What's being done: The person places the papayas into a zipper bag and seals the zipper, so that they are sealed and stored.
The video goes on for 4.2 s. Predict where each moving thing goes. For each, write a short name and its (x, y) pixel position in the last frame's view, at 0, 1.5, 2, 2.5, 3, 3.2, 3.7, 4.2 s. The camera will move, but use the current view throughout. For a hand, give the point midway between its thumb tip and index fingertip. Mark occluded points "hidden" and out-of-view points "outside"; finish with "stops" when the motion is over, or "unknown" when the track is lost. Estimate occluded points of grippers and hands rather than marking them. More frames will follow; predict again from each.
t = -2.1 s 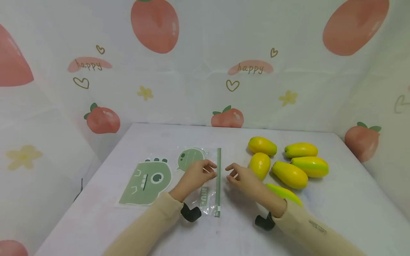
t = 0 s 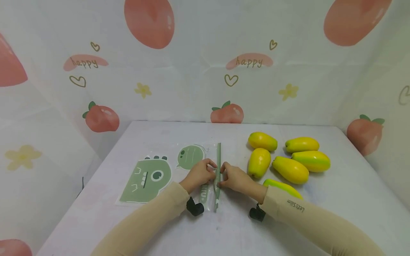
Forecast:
clear zipper bag with green dinosaur print: (173, 176) (175, 173) (187, 163) (188, 163) (188, 164) (186, 167) (179, 172) (179, 172)
left hand: (213, 174) (207, 162) (196, 150) (194, 147) (191, 151) (198, 152) (208, 156) (210, 156)
right hand: (218, 181) (219, 172) (226, 162) (227, 164) (227, 163) (226, 162) (221, 164) (221, 164)

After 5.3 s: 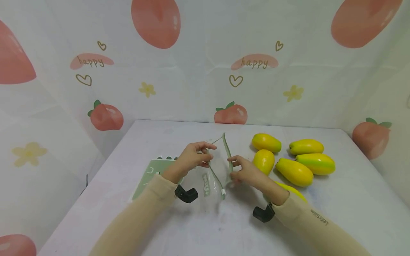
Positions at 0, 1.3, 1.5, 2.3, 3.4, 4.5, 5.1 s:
yellow papaya with green stripe: (289, 194) (289, 194) (289, 194) (289, 194) (289, 194) (283, 207) (272, 190)
right hand: (227, 168) (228, 162) (232, 160) (270, 148) (284, 187) (281, 201) (273, 185)

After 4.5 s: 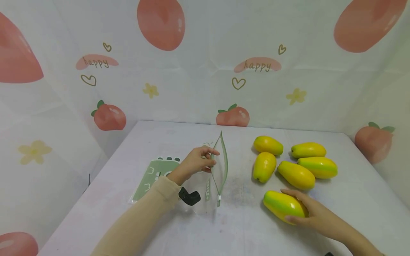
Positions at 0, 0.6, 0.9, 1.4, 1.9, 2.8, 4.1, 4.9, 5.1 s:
yellow papaya with green stripe: (285, 207) (276, 189) (265, 177) (246, 172) (239, 170) (234, 170) (227, 173) (221, 175) (218, 175)
right hand: (283, 204) (274, 187) (263, 177) (244, 172) (238, 172) (234, 169) (231, 171) (229, 174) (229, 174)

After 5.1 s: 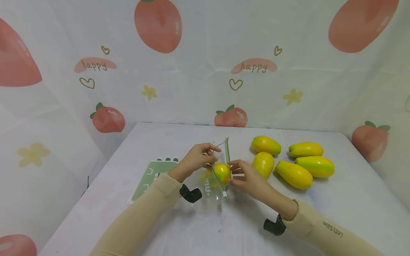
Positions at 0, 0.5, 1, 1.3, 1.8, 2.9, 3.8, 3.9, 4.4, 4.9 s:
yellow papaya: (294, 175) (294, 175) (294, 175) (294, 175) (294, 175) (294, 175) (294, 174) (292, 175) (286, 179) (287, 179)
right hand: (226, 174) (224, 177) (227, 175) (232, 171) (249, 158) (297, 148) (293, 166) (291, 169) (286, 177) (287, 178)

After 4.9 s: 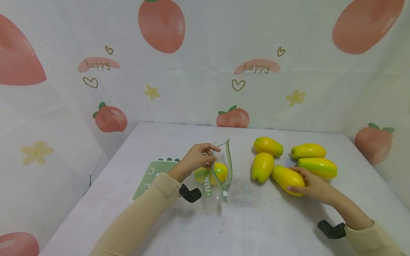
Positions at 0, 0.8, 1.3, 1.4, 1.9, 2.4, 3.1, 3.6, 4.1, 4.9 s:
yellow papaya: (290, 181) (296, 162) (285, 155) (281, 155) (260, 161) (245, 173) (235, 176) (231, 175) (226, 176) (213, 177)
right hand: (289, 179) (296, 161) (285, 154) (281, 155) (263, 164) (246, 174) (237, 179) (233, 175) (228, 175) (226, 177)

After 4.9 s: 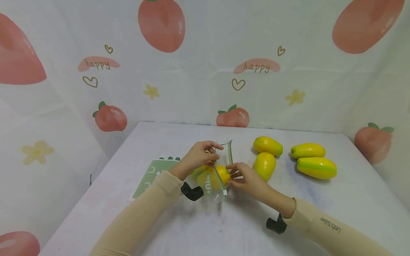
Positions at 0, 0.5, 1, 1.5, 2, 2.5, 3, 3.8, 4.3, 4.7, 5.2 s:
yellow papaya: (265, 166) (265, 166) (265, 166) (265, 166) (265, 166) (264, 167) (263, 166) (262, 162) (264, 156) (265, 151) (259, 154)
right hand: (226, 177) (226, 176) (234, 169) (251, 151) (271, 151) (271, 162) (263, 161) (260, 161) (264, 156) (265, 151) (258, 156)

